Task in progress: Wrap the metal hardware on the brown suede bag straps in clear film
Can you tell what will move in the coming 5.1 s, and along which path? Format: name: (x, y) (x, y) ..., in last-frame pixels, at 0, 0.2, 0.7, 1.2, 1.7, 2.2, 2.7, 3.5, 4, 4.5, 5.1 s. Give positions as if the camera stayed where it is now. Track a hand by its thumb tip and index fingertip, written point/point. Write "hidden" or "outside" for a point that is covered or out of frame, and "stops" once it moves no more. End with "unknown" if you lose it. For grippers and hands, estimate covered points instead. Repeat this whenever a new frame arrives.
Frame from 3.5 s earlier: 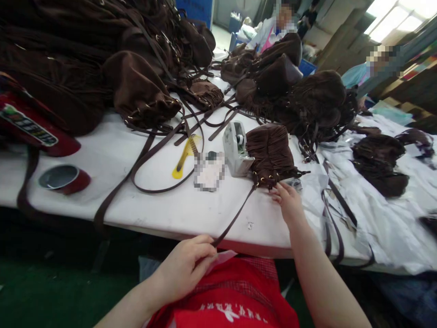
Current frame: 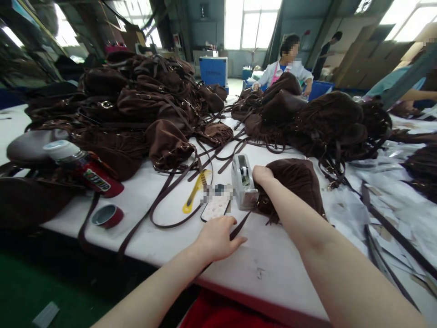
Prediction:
brown suede fringed bag with long strap: (295, 187) (296, 187) (306, 193) (300, 199) (299, 200) (298, 200) (297, 201) (296, 200) (291, 206) stops
clear plastic film sleeve: hidden hidden hidden hidden hidden hidden hidden hidden hidden (135, 323) (155, 299)
blue lighter: hidden hidden (280, 157) (283, 248) (276, 243) (273, 243) (274, 247) (286, 262) (339, 173) hidden hidden
left hand: (244, 238)/(236, 226) (248, 226)/(243, 223) (254, 228)/(262, 219) (257, 242)/(268, 230) (251, 245)/(263, 230) (251, 246)/(262, 231) (252, 250)/(262, 235) (249, 246)/(249, 244) (202, 241)/(202, 229) (152, 266)/(161, 262) outside/(165, 294)
right hand: (250, 175)/(253, 174) (251, 175)/(254, 174) (274, 165)/(271, 161) (283, 231)/(282, 260) (278, 229)/(273, 252) (275, 230)/(273, 255) (275, 232)/(272, 258) (293, 244)/(282, 254) (329, 172)/(326, 179) (250, 161)/(253, 164) (158, 299)/(169, 316)

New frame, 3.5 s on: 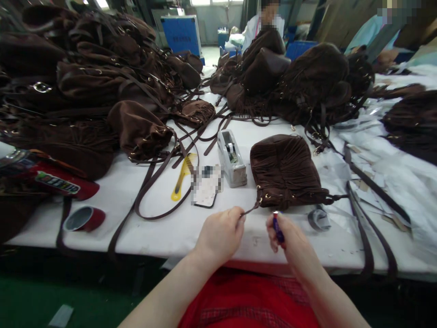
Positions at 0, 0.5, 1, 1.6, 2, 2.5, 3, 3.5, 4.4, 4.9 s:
clear plastic film sleeve: hidden hidden (134, 313) (151, 287) (144, 294) outside outside outside (159, 313) (172, 319)
blue lighter: (278, 229) (325, 137) hidden hidden hidden hidden hidden hidden hidden hidden
left hand: (241, 221)/(242, 219) (192, 225)/(191, 214) (142, 259)/(152, 253) (131, 327)/(161, 281) (145, 290)/(150, 292) outside outside outside (162, 321)/(166, 315) (172, 325)/(181, 318)
right hand: (283, 211)/(273, 222) (316, 137)/(312, 145) (233, 135)/(237, 138) (155, 286)/(171, 297) (165, 310)/(179, 318) (177, 286)/(171, 301) (216, 270)/(209, 272) (212, 251)/(211, 262) (196, 283)/(193, 282) (175, 305)/(174, 311)

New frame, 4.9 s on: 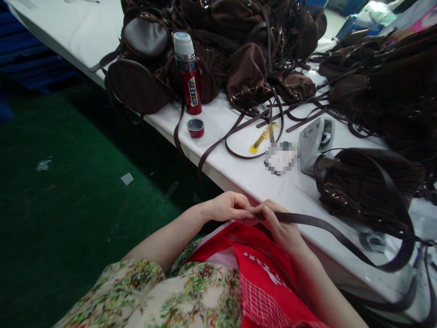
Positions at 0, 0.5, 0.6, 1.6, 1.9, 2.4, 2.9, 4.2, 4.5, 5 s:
brown suede fringed bag with long strap: (372, 190) (366, 186) (365, 187) (371, 186) (372, 186) (368, 187) (364, 187) (370, 187) (369, 187) (384, 181)
clear plastic film sleeve: (250, 217) (260, 211) (251, 206) (249, 206) (243, 209) (271, 205) (292, 204) (267, 204) (272, 200) (299, 191)
left hand: (256, 218)/(251, 221) (262, 203)/(255, 215) (255, 202)/(244, 213) (253, 197)/(245, 211) (251, 200)/(242, 214) (274, 201)/(263, 210) (312, 196)/(298, 200) (236, 207)/(231, 202) (241, 199)/(247, 200) (282, 196)/(291, 201)
right hand: (264, 210)/(253, 213) (278, 198)/(264, 193) (305, 194)/(287, 186) (297, 194)/(283, 186) (283, 189)/(273, 183) (297, 190)/(283, 187) (312, 206)/(289, 199) (253, 226)/(246, 221) (323, 210)/(315, 213) (292, 227)/(281, 220)

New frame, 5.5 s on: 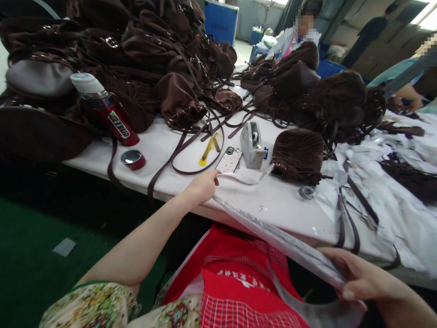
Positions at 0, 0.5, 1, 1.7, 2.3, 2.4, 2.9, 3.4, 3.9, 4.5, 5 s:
clear plastic film sleeve: (263, 228) (229, 256) (258, 224) (271, 210) (266, 207) (266, 207) (267, 212) (269, 208) (265, 201) (272, 202) (270, 202)
left hand: (212, 182)/(221, 176) (221, 194)/(219, 176) (256, 229)/(254, 235) (259, 221)/(260, 220) (263, 202)/(259, 202) (261, 202)/(260, 204) (271, 218)/(266, 210) (268, 220)/(263, 220) (267, 205)/(269, 202) (271, 206)/(267, 207) (271, 208)/(266, 208)
right hand: (347, 297)/(309, 260) (325, 279)/(311, 274) (288, 226)/(283, 232) (282, 195)/(284, 206) (273, 203)/(263, 199) (273, 201)/(267, 198) (271, 206)/(273, 209) (272, 202)/(268, 202) (272, 204)/(268, 210) (273, 200)/(276, 205) (273, 200)/(274, 197)

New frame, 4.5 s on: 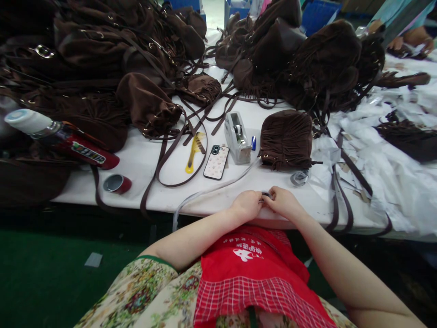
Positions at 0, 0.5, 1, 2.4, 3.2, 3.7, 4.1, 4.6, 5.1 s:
clear plastic film sleeve: (264, 197) (261, 198) (262, 195) (259, 192) (257, 197) (261, 192) (258, 197) (256, 205) (260, 202)
left hand: (263, 202)/(260, 202) (263, 204)/(258, 204) (262, 203)/(260, 201) (259, 202)/(256, 199) (254, 204)/(253, 201) (260, 205)/(260, 203) (253, 204)/(253, 206) (249, 210)/(253, 208) (256, 213)/(257, 207)
right hand: (265, 195)/(269, 198) (264, 195)/(265, 192) (264, 197)/(262, 198) (260, 194)/(260, 190) (260, 194)/(258, 193) (262, 193)/(263, 191) (259, 197)/(258, 194) (259, 202)/(256, 202) (262, 201)/(260, 199)

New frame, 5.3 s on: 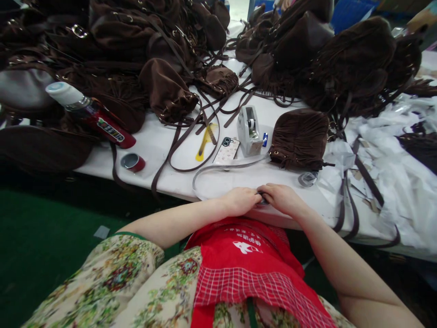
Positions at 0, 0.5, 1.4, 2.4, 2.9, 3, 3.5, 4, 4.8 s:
clear plastic film sleeve: (263, 198) (261, 196) (261, 194) (262, 189) (261, 194) (263, 194) (265, 190) (266, 189) (270, 188)
left hand: (256, 204)/(257, 204) (253, 203)/(258, 199) (252, 200)/(256, 197) (257, 201)/(258, 200) (252, 200)/(256, 197) (254, 200)/(255, 198) (260, 201)/(262, 197) (264, 200)/(264, 200) (268, 200)/(269, 199)
right hand: (264, 195)/(259, 192) (265, 196)/(259, 191) (263, 192)/(259, 185) (264, 191)/(263, 186) (267, 191)/(259, 189) (266, 190)/(260, 188) (269, 191)/(265, 185) (270, 192)/(269, 186) (273, 190)/(272, 185)

